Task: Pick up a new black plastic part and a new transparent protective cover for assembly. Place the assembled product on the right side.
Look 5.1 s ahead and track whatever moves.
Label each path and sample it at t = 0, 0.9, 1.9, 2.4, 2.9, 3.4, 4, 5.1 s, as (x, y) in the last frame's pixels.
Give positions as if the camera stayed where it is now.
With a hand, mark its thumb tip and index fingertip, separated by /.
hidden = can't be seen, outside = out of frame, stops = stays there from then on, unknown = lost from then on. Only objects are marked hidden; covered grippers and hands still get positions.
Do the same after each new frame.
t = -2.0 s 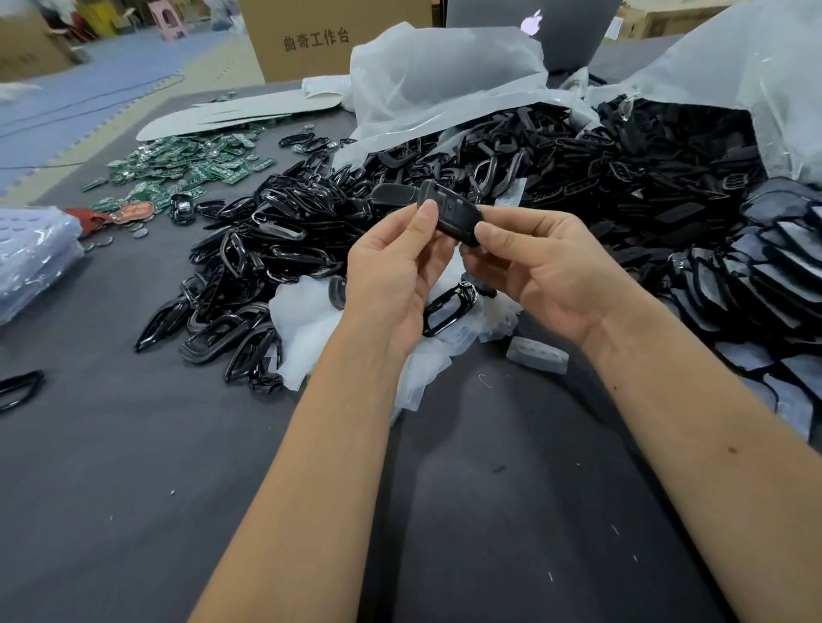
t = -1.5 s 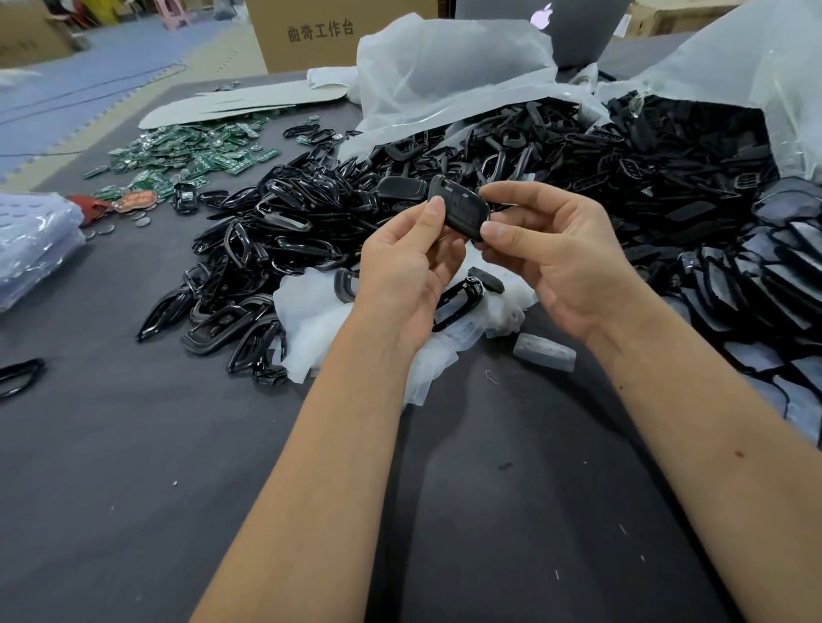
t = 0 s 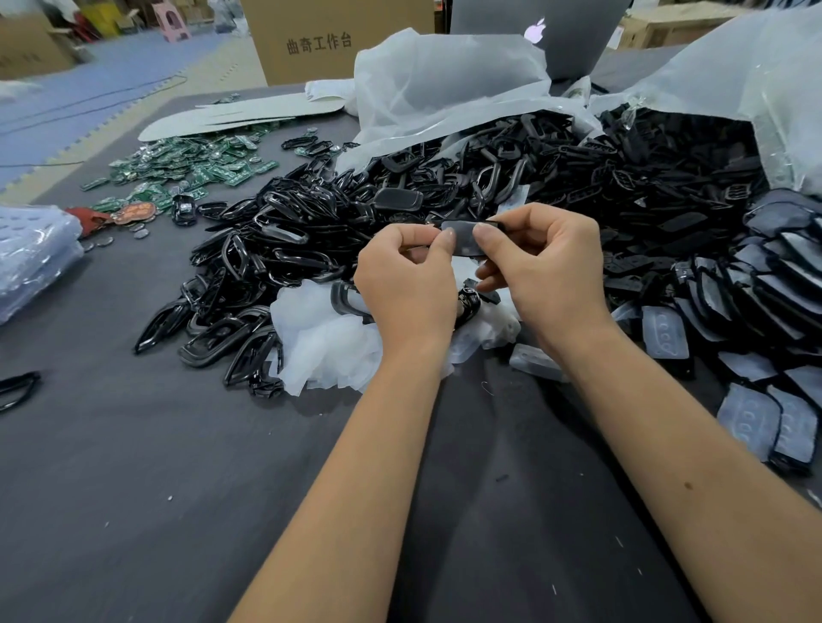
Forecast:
black key fob shell with clear cover: (467, 238) (465, 254) (455, 226) (458, 230) (469, 233) (682, 226) outside hidden
left hand: (445, 232)/(441, 238) (452, 252)/(441, 244) (441, 230)/(437, 226) (444, 233)/(445, 233) (453, 234)/(457, 235) (627, 249)/(651, 235) outside (416, 209)/(425, 207)
right hand: (479, 229)/(485, 235) (500, 243)/(475, 240) (476, 249)/(463, 234) (480, 250)/(481, 211) (492, 260)/(488, 214) (747, 233)/(661, 207) outside (566, 195)/(563, 226)

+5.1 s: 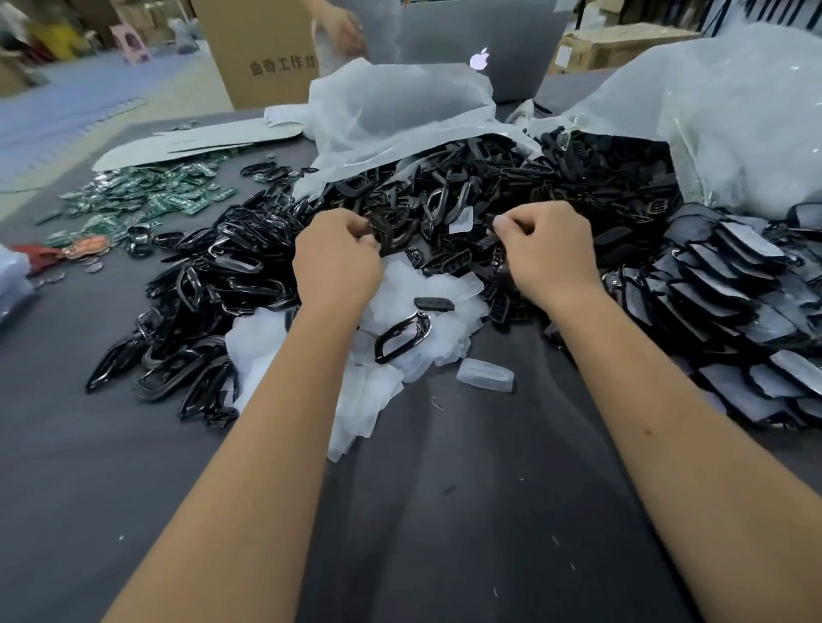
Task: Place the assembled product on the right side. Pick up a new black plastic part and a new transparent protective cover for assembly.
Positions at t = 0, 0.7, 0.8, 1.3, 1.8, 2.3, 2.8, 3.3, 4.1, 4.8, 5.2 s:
glossy black key fob frame: (372, 239) (328, 251) (339, 249) (382, 249) (385, 260) (404, 266) (417, 263) (413, 265) (344, 238) (314, 226) (304, 222)
black plastic button insert: (498, 231) (434, 245) (433, 241) (455, 229) (423, 261) (416, 266) (420, 263) (415, 265) (346, 237) (317, 224) (306, 221)
translucent protective cover: hidden hidden hidden hidden hidden hidden hidden hidden hidden (410, 250) (439, 238)
left hand: (365, 234)/(373, 232) (325, 240)/(325, 234) (326, 237)/(329, 244) (376, 264)/(375, 243) (367, 279)/(376, 252) (386, 281)/(402, 256) (408, 275)/(405, 260) (407, 273)/(404, 256) (337, 245)/(330, 235) (312, 238)/(301, 227) (302, 236)/(291, 226)
right hand: (503, 216)/(503, 245) (447, 262)/(440, 249) (446, 262)/(442, 255) (461, 238)/(464, 268) (437, 258)/(447, 257) (432, 260)/(440, 264) (430, 260)/(443, 263) (422, 268)/(441, 269) (368, 414)/(361, 368) (416, 236)/(424, 277) (449, 213)/(434, 239)

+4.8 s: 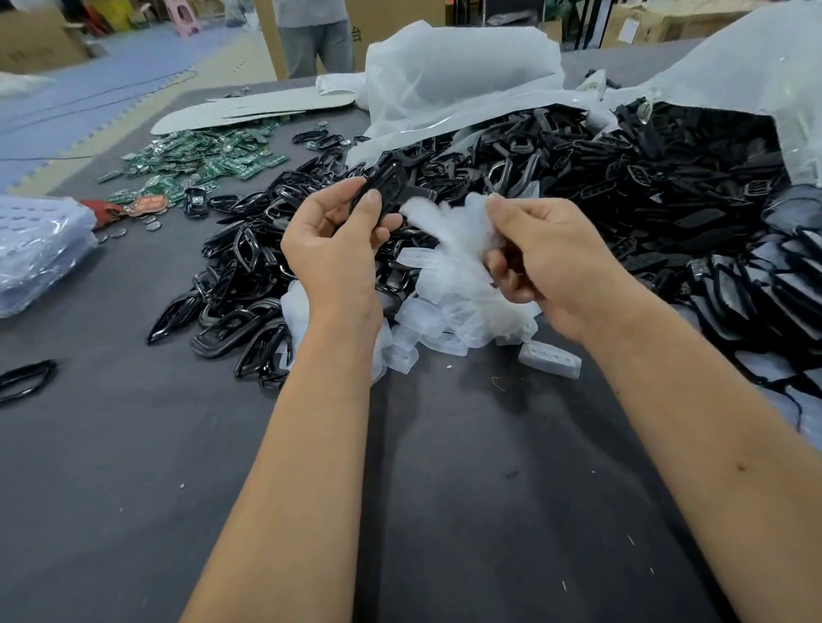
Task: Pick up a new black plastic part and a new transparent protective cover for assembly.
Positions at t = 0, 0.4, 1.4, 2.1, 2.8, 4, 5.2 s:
glossy black key fob frame: (380, 189) (370, 184) (388, 176) (452, 219) (469, 232) (476, 232) (482, 230)
black plastic button insert: (383, 188) (373, 183) (392, 173) (456, 219) hidden hidden hidden
translucent protective cover: (483, 218) (514, 208) (478, 231) (500, 218) (475, 232) (476, 232) (482, 230)
left hand: (376, 203)/(367, 189) (367, 200)/(357, 188) (380, 187)/(371, 173) (442, 231)/(448, 207) (439, 235)/(475, 213) (468, 237)/(474, 216) (475, 238)/(476, 214)
right hand: (488, 204)/(499, 248) (526, 181)/(508, 209) (482, 243)/(479, 216) (502, 205)/(509, 211) (485, 219)/(494, 224) (490, 213)/(509, 225) (486, 226)/(502, 231)

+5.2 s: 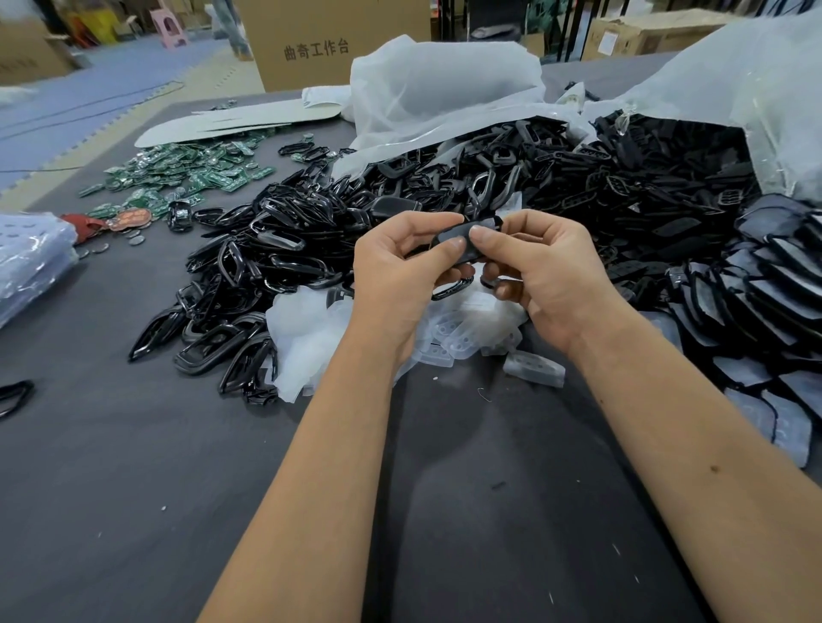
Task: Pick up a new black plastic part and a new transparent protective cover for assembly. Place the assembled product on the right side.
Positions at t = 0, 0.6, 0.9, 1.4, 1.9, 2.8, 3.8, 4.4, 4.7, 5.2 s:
glossy black key fob frame: (465, 241) (463, 243) (464, 247) (449, 243) (449, 207) (460, 233) (607, 209) outside hidden hidden
black plastic button insert: hidden hidden hidden hidden (450, 208) (464, 233) (607, 209) hidden hidden hidden
translucent protective cover: (465, 241) (463, 243) (464, 247) (449, 243) hidden hidden hidden outside hidden hidden
left hand: (458, 249)/(459, 227) (453, 251)/(457, 231) (458, 253)/(460, 231) (442, 253)/(448, 229) (430, 217)/(437, 216) (447, 240)/(451, 233) (583, 234)/(595, 224) outside (615, 252)/(628, 241) (473, 233)/(471, 236)
right hand: (469, 238)/(485, 243) (474, 237)/(476, 238) (482, 234)/(479, 243) (470, 234)/(468, 237) (467, 222)/(467, 231) (479, 241)/(469, 220) (642, 223)/(625, 181) outside (696, 212)/(649, 204) (589, 248)/(563, 231)

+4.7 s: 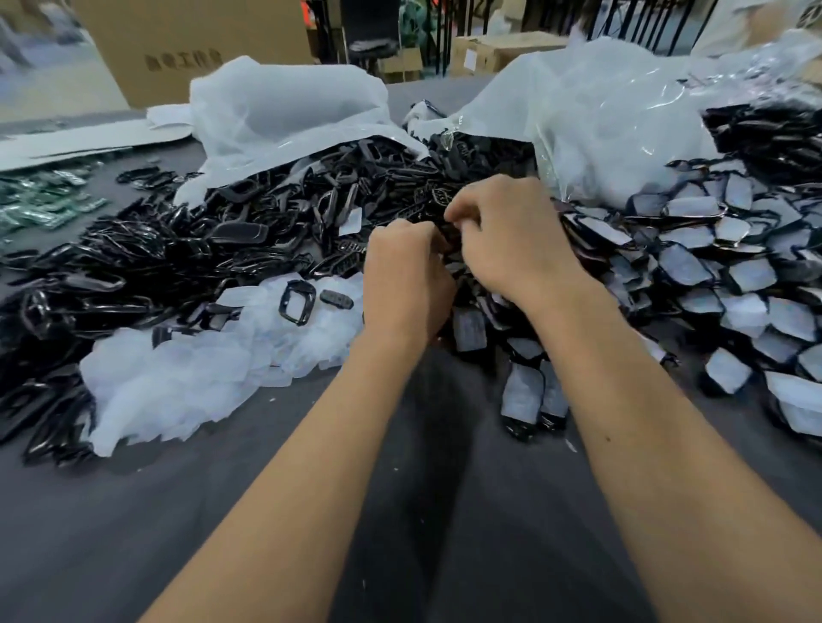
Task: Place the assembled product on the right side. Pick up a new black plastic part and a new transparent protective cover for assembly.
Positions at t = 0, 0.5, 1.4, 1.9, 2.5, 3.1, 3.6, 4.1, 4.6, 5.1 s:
glossy black key fob frame: (297, 302) (289, 295) (273, 282) (273, 277) (271, 273) (277, 281) (297, 277) (267, 275) (246, 268) (236, 249)
black plastic button insert: hidden hidden (306, 250) (287, 261) (331, 225) (282, 281) (297, 277) (268, 275) (247, 267) (237, 247)
translucent protective cover: hidden hidden hidden hidden hidden hidden hidden hidden (291, 342) (299, 258)
left hand: (427, 259)/(441, 247) (310, 253)/(311, 254) (231, 286)/(244, 283) (257, 279)/(269, 274) (242, 283)/(253, 255) (257, 290)/(273, 265) (285, 289)/(280, 269) (256, 284)/(253, 268) (237, 281)/(230, 268) (226, 268)/(216, 256)
right hand: (477, 220)/(445, 215) (417, 255)/(396, 241) (308, 259)/(308, 256) (298, 286)/(289, 251) (322, 234)/(314, 231) (291, 273)/(299, 272) (296, 277)/(324, 275) (294, 357)/(317, 326) (282, 355)/(283, 346) (299, 282)/(299, 274)

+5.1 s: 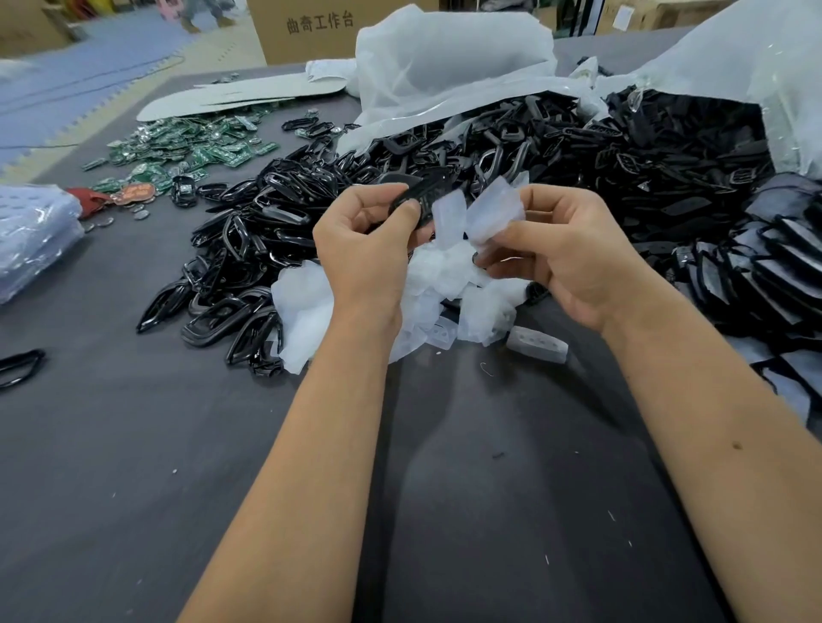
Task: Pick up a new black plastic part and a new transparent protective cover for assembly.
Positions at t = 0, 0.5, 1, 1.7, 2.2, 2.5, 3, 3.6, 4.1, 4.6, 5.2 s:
glossy black key fob frame: (425, 195) (435, 166) (438, 211) (456, 231) (464, 233) (471, 230) (469, 235) (472, 235) (472, 237) (477, 231) (478, 226)
black plastic button insert: (428, 194) (440, 164) (440, 210) hidden hidden hidden hidden hidden hidden hidden hidden
translucent protective cover: (495, 211) (501, 247) (493, 231) (475, 227) (469, 231) (471, 230) (469, 235) (472, 235) (472, 237) (479, 231) (478, 223)
left hand: (411, 214)/(408, 201) (424, 185)/(416, 172) (429, 225)/(423, 216) (445, 208)/(462, 215) (438, 202)/(469, 219) (460, 242)/(471, 217) (463, 239)/(473, 218) (457, 237)/(470, 218) (461, 238)/(472, 219) (444, 202)/(472, 218) (470, 235)/(474, 212)
right hand: (490, 237)/(489, 229) (493, 246)/(493, 253) (472, 236)/(488, 245) (487, 218)/(500, 216) (485, 220)/(496, 219) (482, 224)/(502, 220) (482, 223)/(502, 226) (483, 219)/(506, 225) (484, 220)/(506, 232) (493, 217)/(515, 211) (483, 227)/(488, 219)

